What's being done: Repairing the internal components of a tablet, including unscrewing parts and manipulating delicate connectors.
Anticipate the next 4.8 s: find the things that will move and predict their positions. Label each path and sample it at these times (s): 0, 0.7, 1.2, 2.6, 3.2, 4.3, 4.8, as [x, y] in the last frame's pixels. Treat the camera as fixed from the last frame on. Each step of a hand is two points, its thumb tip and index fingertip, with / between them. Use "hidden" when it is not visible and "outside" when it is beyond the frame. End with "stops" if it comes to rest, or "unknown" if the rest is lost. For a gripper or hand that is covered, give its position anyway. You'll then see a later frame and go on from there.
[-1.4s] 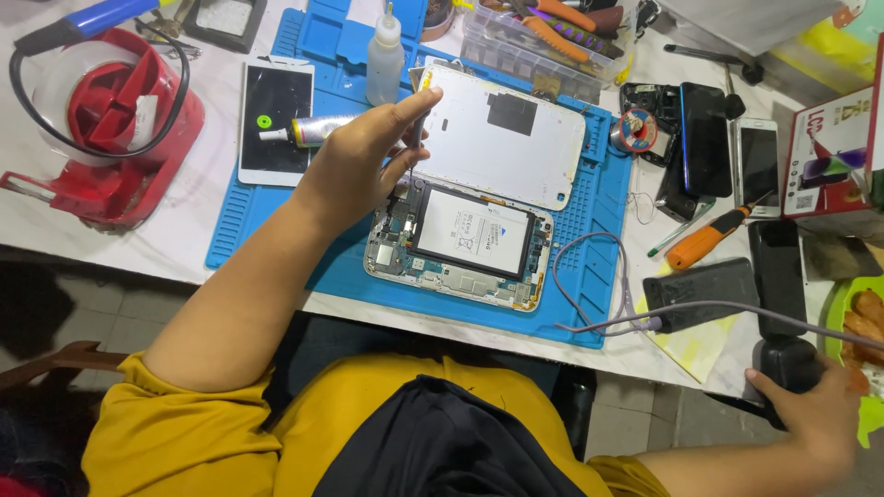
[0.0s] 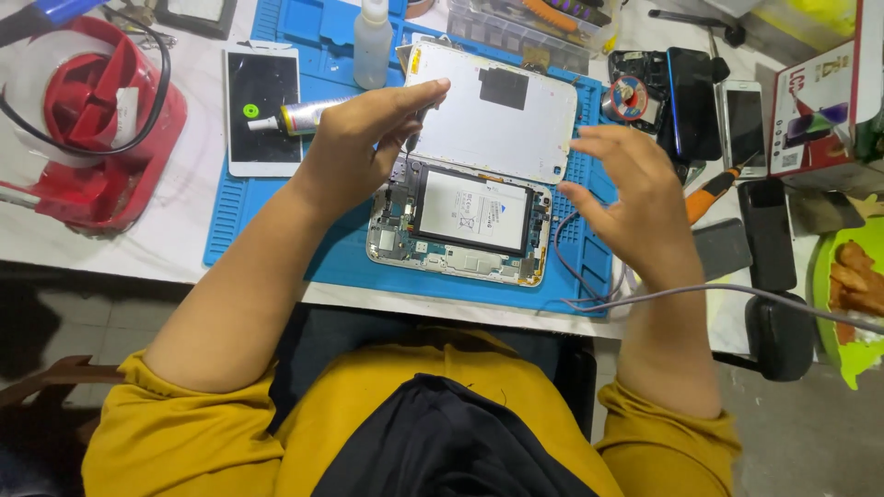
thin dark precision screwdriver: [413, 131] [416, 120] [416, 114] [412, 112] [424, 110] [406, 103] [411, 109]
left hand: [414, 125]/[435, 88] [425, 116]/[439, 83] [429, 111]/[434, 65] [413, 99]/[431, 75] [434, 106]/[435, 78] [429, 116]/[416, 60] [426, 119]/[423, 65]
right hand: [561, 185]/[575, 146] [494, 172]/[494, 155] [496, 172]/[495, 157] [479, 183]/[481, 171] [480, 189]/[480, 175] stops

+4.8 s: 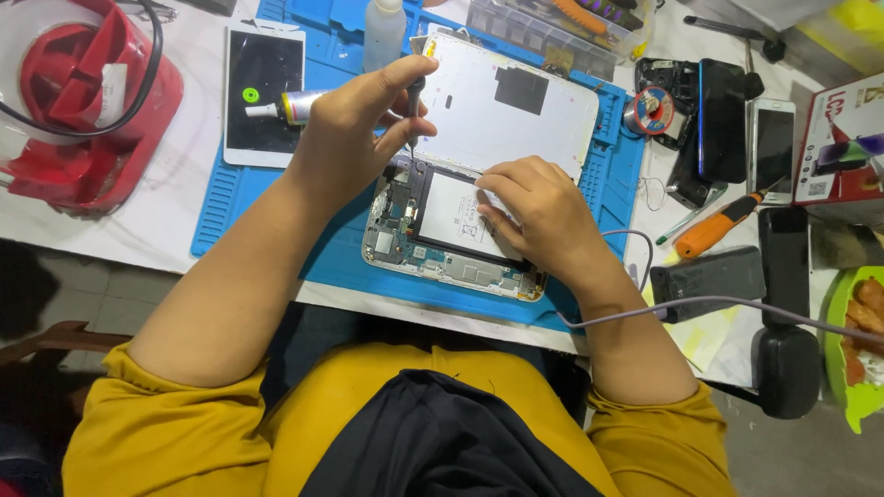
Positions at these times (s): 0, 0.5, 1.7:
left hand: [430, 124]/[428, 69] [434, 126]/[426, 67] [437, 124]/[438, 84]

